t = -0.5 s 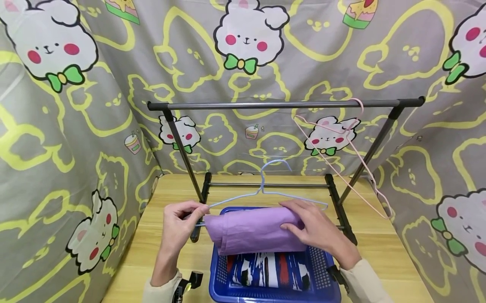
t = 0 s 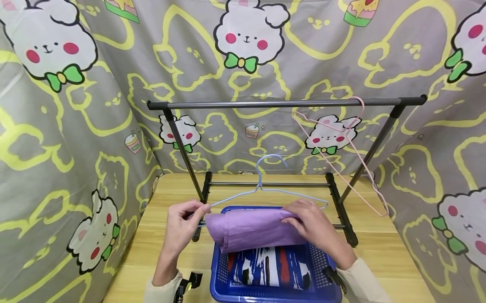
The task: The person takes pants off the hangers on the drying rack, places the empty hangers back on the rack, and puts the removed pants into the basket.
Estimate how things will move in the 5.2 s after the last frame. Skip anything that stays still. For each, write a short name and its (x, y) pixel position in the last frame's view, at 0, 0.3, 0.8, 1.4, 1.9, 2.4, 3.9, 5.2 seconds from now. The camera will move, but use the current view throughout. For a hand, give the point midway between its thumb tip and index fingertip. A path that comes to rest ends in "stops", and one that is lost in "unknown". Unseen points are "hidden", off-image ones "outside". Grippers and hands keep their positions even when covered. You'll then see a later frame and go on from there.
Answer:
purple pants: (255, 230) (254, 228) (254, 226) (259, 223) (271, 221) (276, 224) (275, 233) (271, 232)
light blue hanger: (260, 194) (260, 195) (259, 193) (271, 198) (265, 195) (247, 174) (215, 150) (214, 149)
left hand: (208, 211) (209, 215) (210, 216) (225, 216) (225, 214) (210, 205) (196, 179) (219, 195)
right hand: (281, 220) (281, 214) (284, 210) (280, 210) (295, 212) (315, 217) (314, 224) (313, 224)

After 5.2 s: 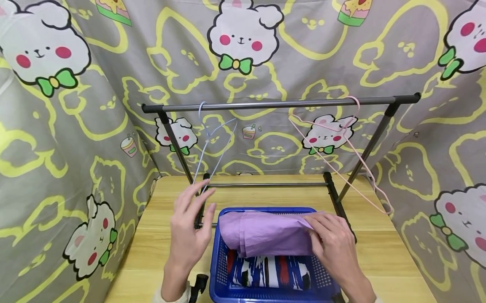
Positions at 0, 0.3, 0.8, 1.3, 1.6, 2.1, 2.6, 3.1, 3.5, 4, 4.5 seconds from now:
purple pants: (269, 233) (270, 235) (272, 240) (270, 242) (271, 246) (272, 234) (272, 226) (270, 240) (270, 246) (271, 248) (271, 251)
left hand: (215, 197) (238, 215) (259, 239) (253, 234) (247, 229) (249, 226) (252, 230) (255, 251) (256, 253) stops
right hand: (310, 224) (309, 225) (305, 229) (297, 233) (291, 239) (302, 236) (303, 235) (299, 259) (288, 255) (288, 256) (287, 259)

